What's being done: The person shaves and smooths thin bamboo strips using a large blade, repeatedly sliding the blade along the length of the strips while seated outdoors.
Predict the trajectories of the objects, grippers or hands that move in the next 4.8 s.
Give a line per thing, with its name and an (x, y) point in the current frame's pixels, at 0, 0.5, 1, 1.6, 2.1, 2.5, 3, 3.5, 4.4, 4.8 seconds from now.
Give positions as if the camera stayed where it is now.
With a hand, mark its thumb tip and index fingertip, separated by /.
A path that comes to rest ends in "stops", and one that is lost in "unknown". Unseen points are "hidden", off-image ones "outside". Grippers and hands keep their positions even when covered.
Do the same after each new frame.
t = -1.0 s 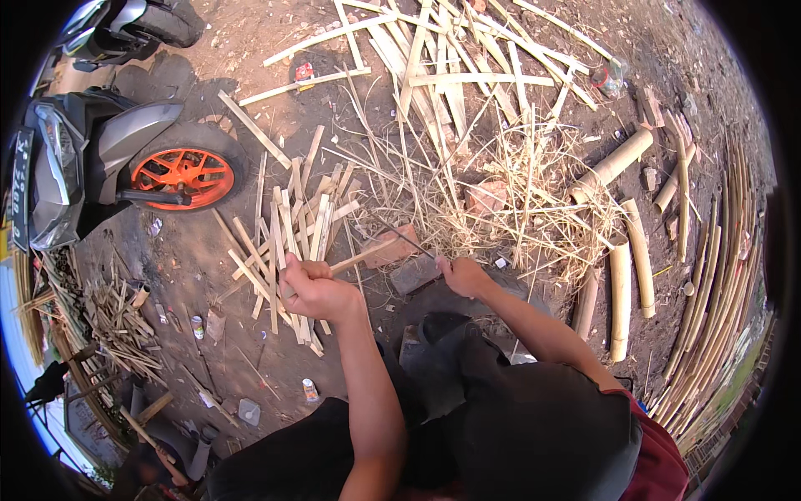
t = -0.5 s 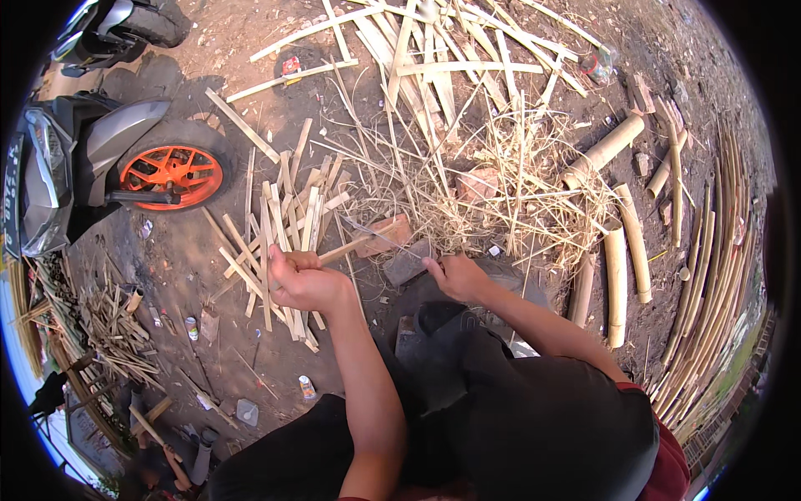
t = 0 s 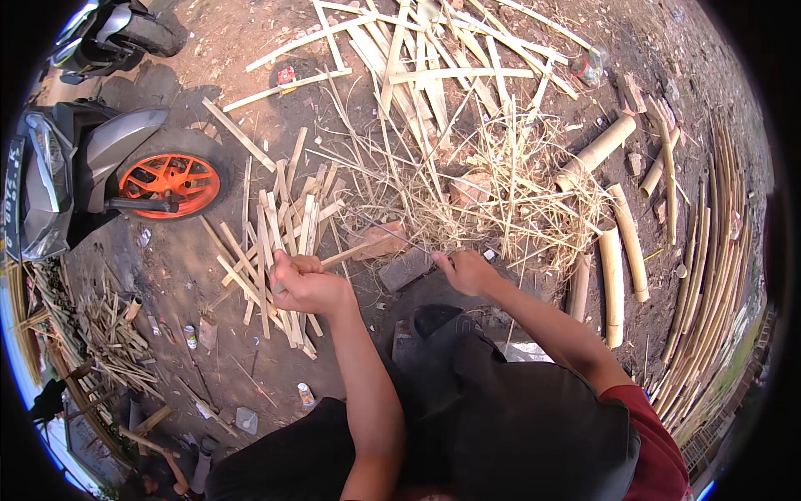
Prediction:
thin bamboo strip: (340, 257) (343, 258) (362, 248) (366, 254) (361, 252) (354, 251) (351, 257) (377, 244) (356, 235) (364, 239)
machete with wooden handle: (405, 240) (424, 247) (399, 249) (369, 251) (396, 250) (387, 258) (449, 254) (359, 251) (323, 206) (360, 229)
left hand: (274, 252)/(301, 278) (284, 250)/(314, 277) (314, 242)/(323, 272) (289, 269)/(323, 285) (275, 266)/(306, 280) (273, 266)/(300, 280) (263, 277)/(287, 292) (324, 294)/(334, 294) (332, 253)/(318, 236) (339, 256)/(328, 248)
right hand: (439, 256)/(461, 272) (450, 259)/(473, 277) (428, 269)/(443, 285) (409, 273)/(427, 292) (430, 267)/(451, 287) (424, 276)/(441, 292) (468, 265)/(488, 281) (408, 267)/(422, 290) (386, 250)/(397, 280) (399, 265)/(409, 291)

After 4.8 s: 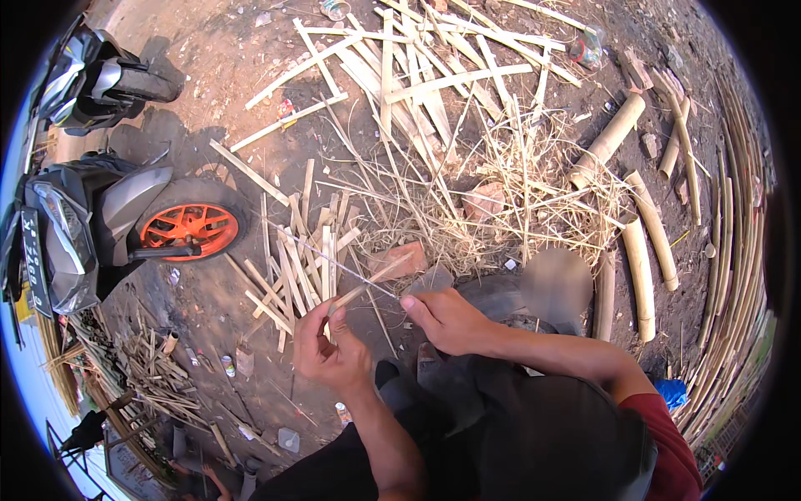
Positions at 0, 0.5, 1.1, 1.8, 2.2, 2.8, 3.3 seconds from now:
thin bamboo strip: (360, 288) (359, 294) (344, 298) (333, 303) (332, 300) (331, 289) (436, 226)
machete with wooden handle: (358, 277) (384, 266) (401, 274) (374, 286) (437, 265) (433, 257) (508, 124)
left hand: (339, 307)/(328, 301) (335, 314)/(330, 309) (308, 331)/(296, 329) (292, 332)/(288, 332) (287, 328)/(283, 327) (267, 336)/(266, 334) (374, 312)/(370, 303)
right hand: (397, 310)/(414, 328) (424, 290)/(437, 305) (433, 286)/(451, 302) (420, 295)/(442, 307) (454, 281)/(475, 299) (460, 277)/(479, 301) (461, 173)/(472, 187)

